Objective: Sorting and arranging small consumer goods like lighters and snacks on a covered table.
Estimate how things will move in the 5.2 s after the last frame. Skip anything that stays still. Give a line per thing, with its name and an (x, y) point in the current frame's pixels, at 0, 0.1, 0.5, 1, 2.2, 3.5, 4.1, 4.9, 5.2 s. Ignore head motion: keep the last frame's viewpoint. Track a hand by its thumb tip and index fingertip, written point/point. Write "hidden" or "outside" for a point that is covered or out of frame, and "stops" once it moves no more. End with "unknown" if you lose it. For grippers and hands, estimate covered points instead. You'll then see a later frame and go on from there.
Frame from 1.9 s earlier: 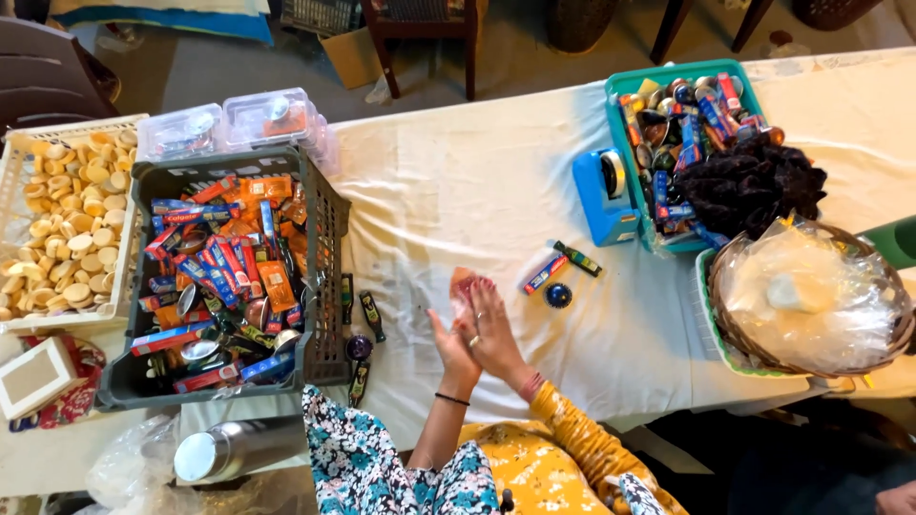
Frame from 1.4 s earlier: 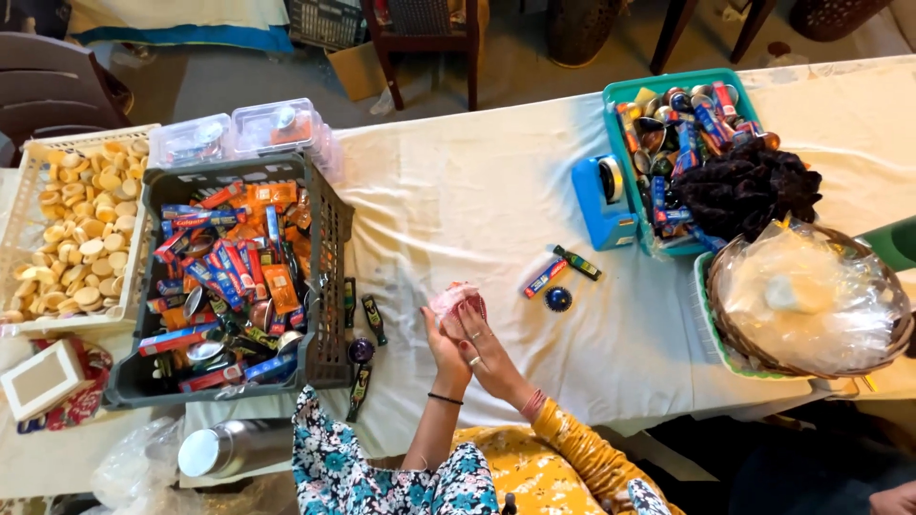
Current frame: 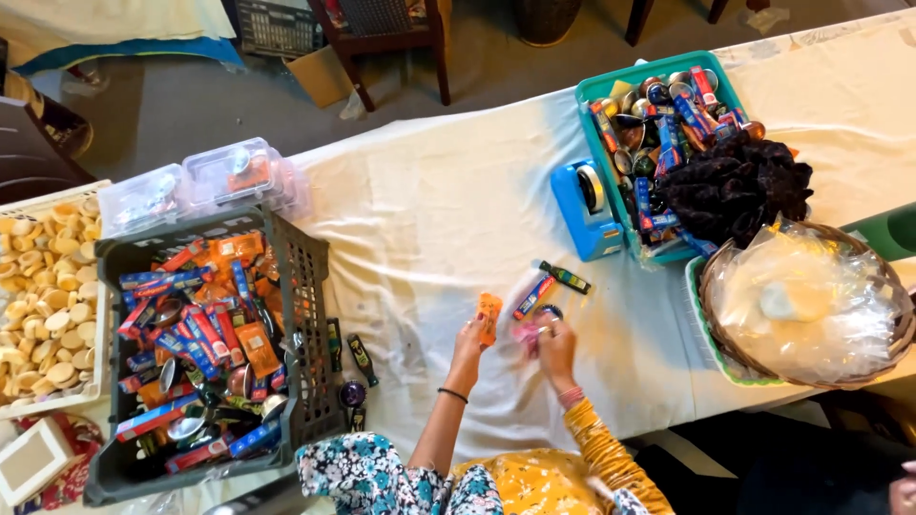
red patterned cloth: (530, 336) (556, 319) (551, 325) (545, 334) (577, 363) (628, 349) stops
orange sachet: (488, 315) (511, 310) (535, 289) (516, 313) (464, 359) stops
red and blue toothpaste box: (534, 296) (534, 296) (534, 296) (534, 296) (483, 354) (477, 349) stops
small dark green bottle: (565, 278) (565, 278) (558, 281) (545, 306) (528, 344) stops
left hand: (480, 316)/(490, 321) (503, 309)/(512, 316) (529, 288)/(524, 279) (516, 325)/(498, 302) (482, 382)/(452, 357) outside (742, 265)/(727, 234) (769, 261)/(764, 260) (748, 254)/(749, 254)
right hand: (543, 317)/(535, 330) (575, 305)/(566, 309) (575, 279)/(582, 275) (536, 324)/(561, 313) (567, 363)/(590, 347) (561, 244)/(561, 244) (769, 291)/(797, 266) (753, 305)/(812, 254) (753, 294)/(827, 249)

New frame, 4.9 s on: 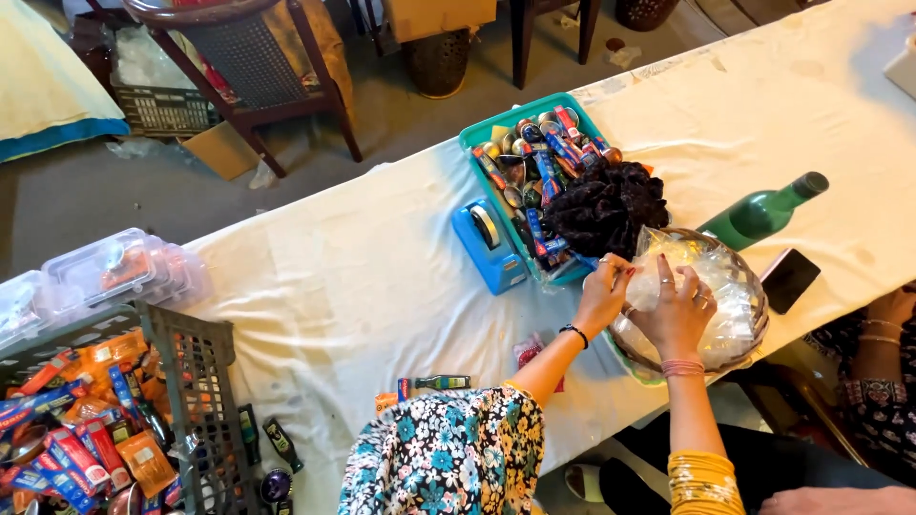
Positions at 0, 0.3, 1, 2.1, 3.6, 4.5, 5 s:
small clear plastic bag: hidden (627, 267) (600, 279) (392, 403) (420, 456) (390, 429) (404, 408)
left hand: (628, 269)/(625, 268) (616, 263)/(617, 263) (603, 286)/(599, 277) (366, 420)/(370, 412) (386, 467)/(387, 466) (389, 457)/(386, 460) (375, 456)/(378, 459)
right hand: (628, 310)/(662, 257) (626, 299)/(672, 251) (626, 299)/(654, 249) (569, 312)/(599, 280) (454, 432)/(458, 432) (449, 428)/(433, 424) (427, 438)/(421, 435)

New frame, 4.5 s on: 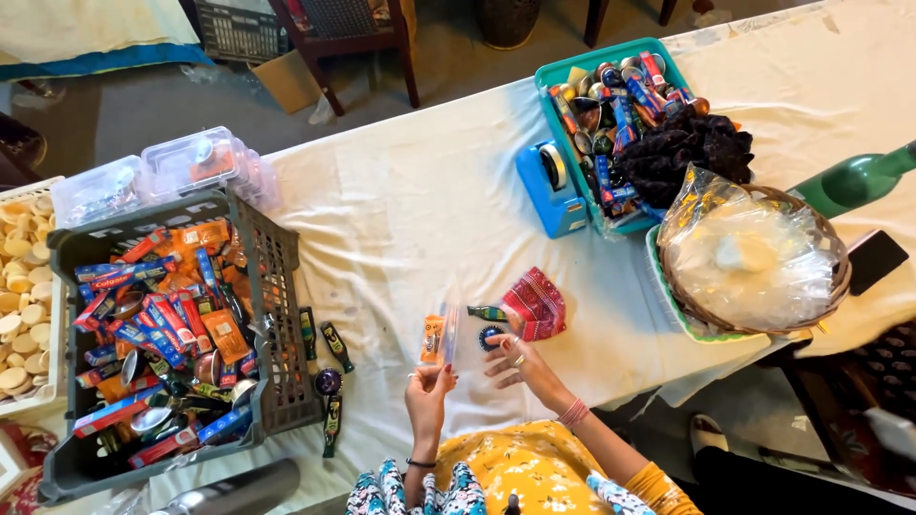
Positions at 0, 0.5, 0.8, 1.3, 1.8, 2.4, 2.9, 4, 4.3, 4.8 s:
red patterned cloth: (535, 305) (535, 305) (535, 305) (592, 286) (599, 301) stops
small dark green bottle: (487, 312) (487, 312) (487, 312) (487, 312) (486, 314) (519, 329) hidden (487, 316) (514, 297) (518, 279)
small clear plastic bag: (448, 343) (463, 326) (435, 349) (392, 348) (447, 345) (456, 334) (416, 367) (441, 333) (449, 333) (464, 327)
left hand: (446, 367)/(442, 370) (432, 366)/(434, 370) (425, 358)/(431, 344) (389, 367)/(396, 359) (428, 361)/(434, 350) (464, 341)/(474, 337) (374, 347)/(380, 337) (421, 345)/(421, 337) (440, 325)/(447, 324) (462, 336)/(466, 334)
right hand: (507, 344)/(491, 342) (485, 352)/(478, 350) (473, 361)/(468, 375) (598, 313)/(598, 296) (478, 336)/(481, 309) (503, 345)/(522, 325) (473, 392)/(482, 359) (474, 327)/(478, 315) (514, 297)/(513, 285) (524, 282)/(544, 256)

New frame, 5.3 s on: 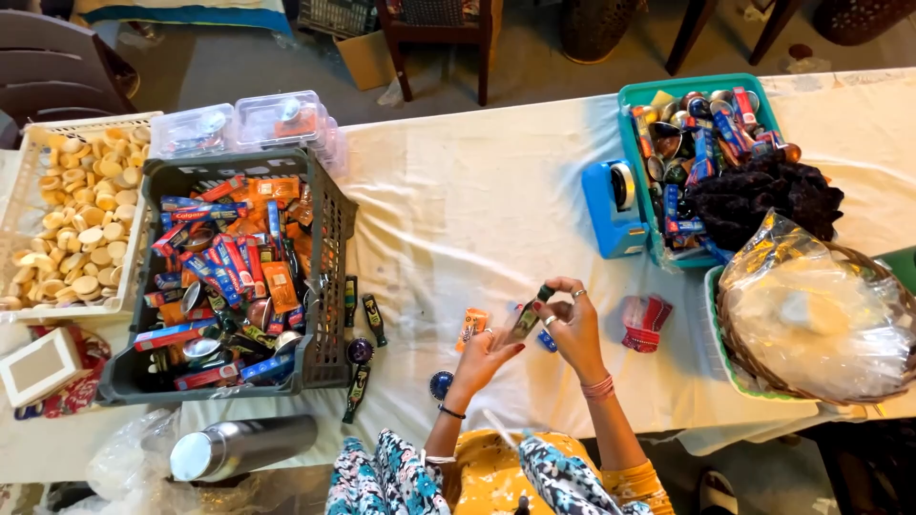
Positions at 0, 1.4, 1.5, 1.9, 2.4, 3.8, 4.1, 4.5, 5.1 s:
red and blue toothpaste box: (545, 339) (530, 314) (530, 315) (546, 297) (530, 307) (532, 323) (537, 330) (530, 341) (422, 330)
small dark green bottle: (527, 318) (430, 333) (438, 332) (438, 336) (437, 339) (481, 340) (486, 354) (495, 370) (406, 341)
small clear plastic bag: (504, 332) (451, 313) (461, 329) (455, 330) (450, 326) (493, 343) (503, 359) (518, 369) (419, 308)
left hand: (520, 346)/(521, 335) (446, 321)/(443, 308) (452, 323)/(450, 312) (447, 321)/(452, 316) (442, 324)/(445, 317) (499, 351)/(499, 331) (502, 351)/(512, 337) (516, 362)/(527, 354) (410, 320)/(410, 304)
right hand: (538, 306)/(549, 283) (535, 307)/(541, 301) (527, 327)/(536, 310) (543, 309)/(545, 295) (534, 315)/(536, 302) (557, 327)/(550, 305) (548, 313)/(556, 299) (533, 317)/(543, 317) (477, 356)/(478, 341)

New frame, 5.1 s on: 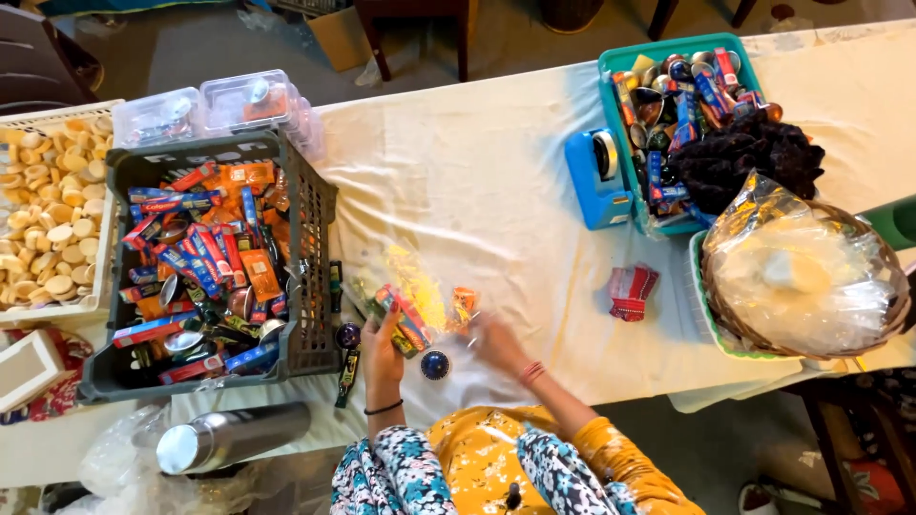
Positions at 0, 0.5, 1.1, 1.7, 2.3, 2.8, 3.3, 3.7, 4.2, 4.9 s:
orange sachet: (462, 308) (462, 308) (489, 298) (527, 284) (520, 307) (529, 308) (536, 315) (514, 327) (501, 312) (486, 270)
red and blue toothpaste box: (406, 315) (403, 324) (442, 324) (494, 329) (489, 356) (496, 363) (494, 361) (486, 346) (472, 310) (464, 263)
small dark green bottle: (392, 328) (395, 335) (429, 331) (475, 334) (473, 352) (479, 357) (478, 356) (470, 343) (455, 305) (452, 266)
small round blue tin: (435, 365) (438, 366) (379, 358) stops
small clear plastic bag: (404, 293) (400, 319) (451, 315) (498, 327) (507, 363) (513, 368) (509, 364) (504, 348) (485, 311) (475, 268)
left hand: (395, 306)/(394, 290) (395, 313)/(393, 303) (439, 314)/(437, 304) (490, 345)/(487, 335) (488, 346)/(492, 334) (491, 355)/(507, 338) (493, 350)/(508, 336) (485, 336)/(490, 325) (468, 308)/(475, 292) (452, 288)/(456, 274)
right hand: (465, 339)/(465, 324) (446, 379)/(424, 356) (519, 344)/(519, 336) (534, 287)/(529, 273) (527, 297)/(523, 288) (547, 279)/(549, 292) (550, 300)/(545, 278) (510, 295)/(509, 291) (512, 299)/(503, 292) (503, 273)/(493, 266)

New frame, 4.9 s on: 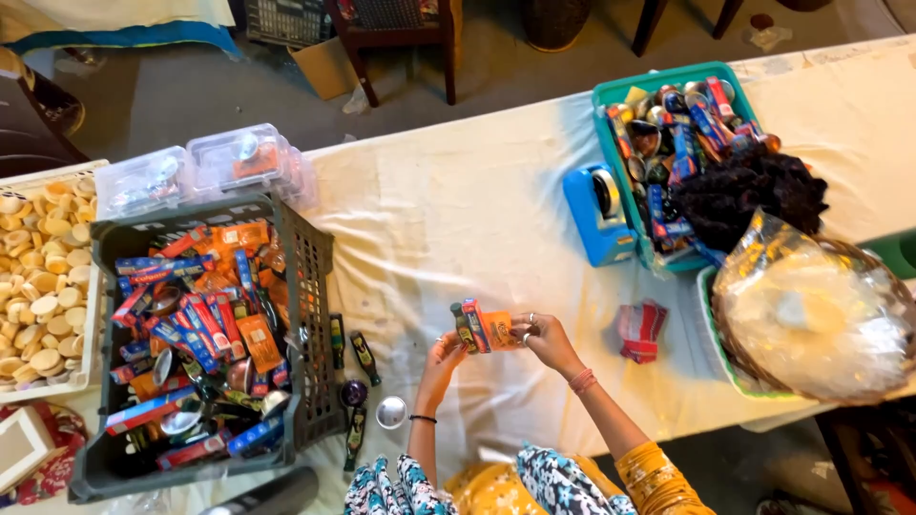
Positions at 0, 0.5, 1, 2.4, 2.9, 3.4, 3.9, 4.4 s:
red patterned cloth: (641, 329) (641, 329) (641, 329) (645, 328) (554, 358) (545, 355) stops
orange sachet: (499, 330) (416, 249) (407, 224) stops
red and blue toothpaste box: (477, 325) (398, 249) (388, 220) stops
small dark green bottle: (464, 328) (387, 253) (376, 225) stops
small round blue tin: (391, 412) hidden hidden (386, 414) (405, 397) hidden hidden hidden
small clear plastic bag: (488, 329) (403, 242) (394, 217) stops
small dark green bottle: (365, 358) (365, 358) (365, 358) (365, 358) (359, 363) (433, 361) (501, 353) (501, 353)
small round purple tin: (353, 392) (353, 392) (353, 392) (353, 392) (353, 392) (353, 392) (353, 392) (372, 387)
left hand: (463, 345)/(466, 329) (390, 271)/(388, 262) (405, 272)/(374, 259) (396, 417)/(382, 400) (385, 371)/(359, 375) (457, 398)/(439, 386) (471, 382)/(464, 360) (380, 392)/(364, 388)
right hand: (516, 329)/(505, 322) (431, 250)/(436, 239) (451, 264)/(451, 240) (634, 349)/(657, 320) (563, 394)/(548, 370) (550, 401)/(535, 377) stops

